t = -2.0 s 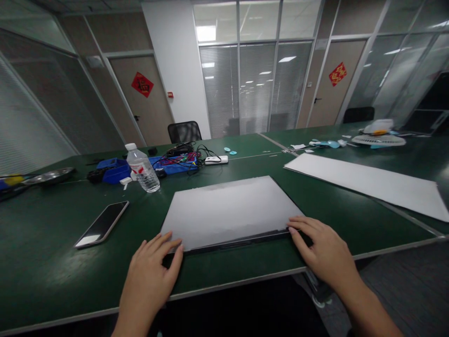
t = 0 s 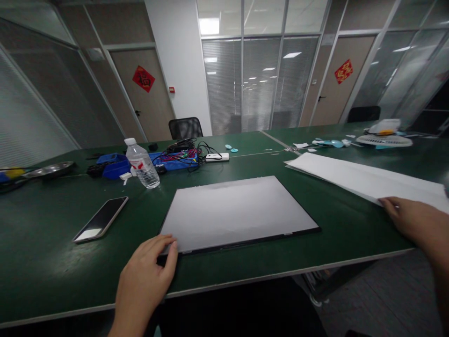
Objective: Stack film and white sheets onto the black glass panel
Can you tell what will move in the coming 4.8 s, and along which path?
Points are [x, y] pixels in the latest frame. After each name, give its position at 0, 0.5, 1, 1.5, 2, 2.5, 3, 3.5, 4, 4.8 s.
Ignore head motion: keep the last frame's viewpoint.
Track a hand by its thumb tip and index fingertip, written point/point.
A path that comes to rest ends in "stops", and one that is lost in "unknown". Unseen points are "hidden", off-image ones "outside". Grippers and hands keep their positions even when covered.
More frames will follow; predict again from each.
translucent film sheet: [366, 181] [312, 175] [244, 207] [234, 210] [233, 210] [232, 210] [232, 209] [232, 209] [232, 209] hidden
white sheet: hidden [374, 183] [374, 183] [374, 183] [374, 183] [374, 183] [374, 183] [362, 181] [328, 163] [238, 207]
left hand: [175, 245]/[175, 243] [174, 244]/[174, 242] [172, 244]/[171, 242] [172, 242]/[164, 234] [175, 243]/[170, 236] [177, 246]/[175, 239] [177, 246]/[176, 239] [177, 245]/[176, 240] [177, 245]/[176, 239] [170, 242]/[163, 233]
right hand: [377, 202]/[384, 206] [347, 216]/[340, 207] [298, 230]/[287, 228] [298, 234]/[282, 229] [298, 223]/[295, 215] [302, 223]/[297, 219] [330, 205]/[334, 194] [365, 199]/[371, 202] [368, 202]/[372, 196] [294, 231]/[280, 226]

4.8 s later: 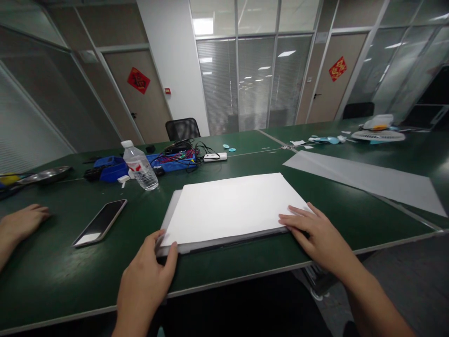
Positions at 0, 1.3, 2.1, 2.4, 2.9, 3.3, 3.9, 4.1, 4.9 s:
bunch of translucent film sheets: [365, 177] [365, 177] [365, 177] [360, 175] [358, 176] [332, 175] [266, 194] [243, 199] [228, 208]
left hand: [170, 242]/[163, 234] [175, 244]/[174, 240] [175, 244]/[174, 240] [176, 244]/[174, 239] [175, 245]/[174, 239] [178, 247]/[176, 238] [174, 245]/[173, 236] [173, 244]/[168, 230] [173, 245]/[170, 236]
right hand: [291, 227]/[278, 222] [295, 218]/[293, 213] [297, 217]/[293, 213] [367, 196]/[386, 192] [377, 202]/[384, 203] [375, 197]/[383, 200] [294, 230]/[284, 224] [295, 233]/[284, 234] [290, 224]/[287, 223]

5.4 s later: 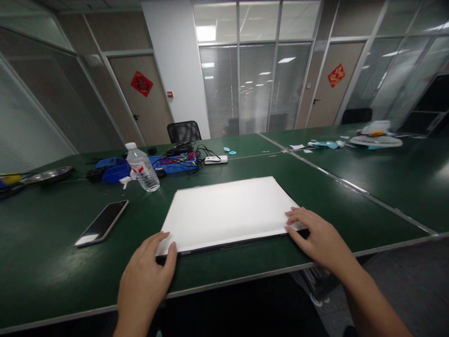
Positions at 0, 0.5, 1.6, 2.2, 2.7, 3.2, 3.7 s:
right hand: [290, 227]/[288, 226] [290, 230]/[289, 229] [289, 228]/[288, 227] [293, 217]/[299, 206] [300, 226]/[300, 208] [303, 223]/[299, 209] [316, 228]/[308, 215]

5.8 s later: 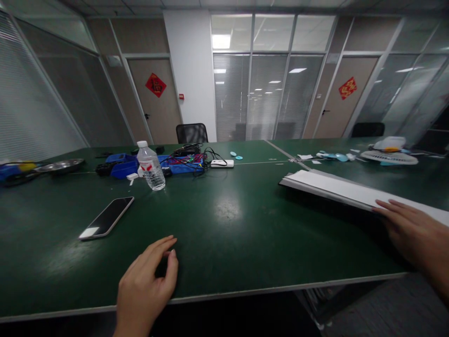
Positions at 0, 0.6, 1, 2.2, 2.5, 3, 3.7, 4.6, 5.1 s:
black glass panel: [365, 198] [347, 205] [335, 210] [268, 208] [254, 215] [247, 215] stops
translucent film sheet: hidden hidden [328, 207] [373, 202] [373, 202] [373, 202] hidden [324, 204] [267, 209]
white sheet: [365, 193] [367, 194] [369, 195] [379, 179] stops
bunch of translucent film sheets: [366, 190] [371, 190] [375, 190] [381, 175] stops
left hand: [172, 254]/[176, 242] [174, 253]/[176, 241] [173, 253]/[176, 242] [166, 252]/[159, 230] [166, 253]/[157, 225] [186, 250]/[188, 244] [184, 251]/[187, 248] [185, 255]/[187, 253] [191, 254]/[188, 244]

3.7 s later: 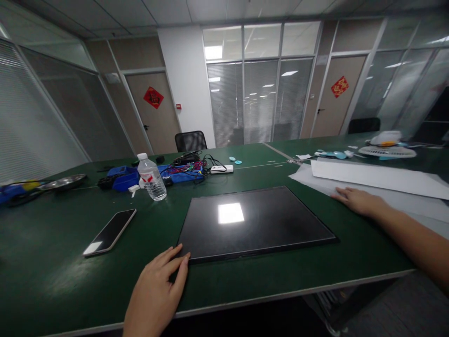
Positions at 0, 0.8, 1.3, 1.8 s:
translucent film sheet: hidden [319, 206] [264, 214] [245, 217]

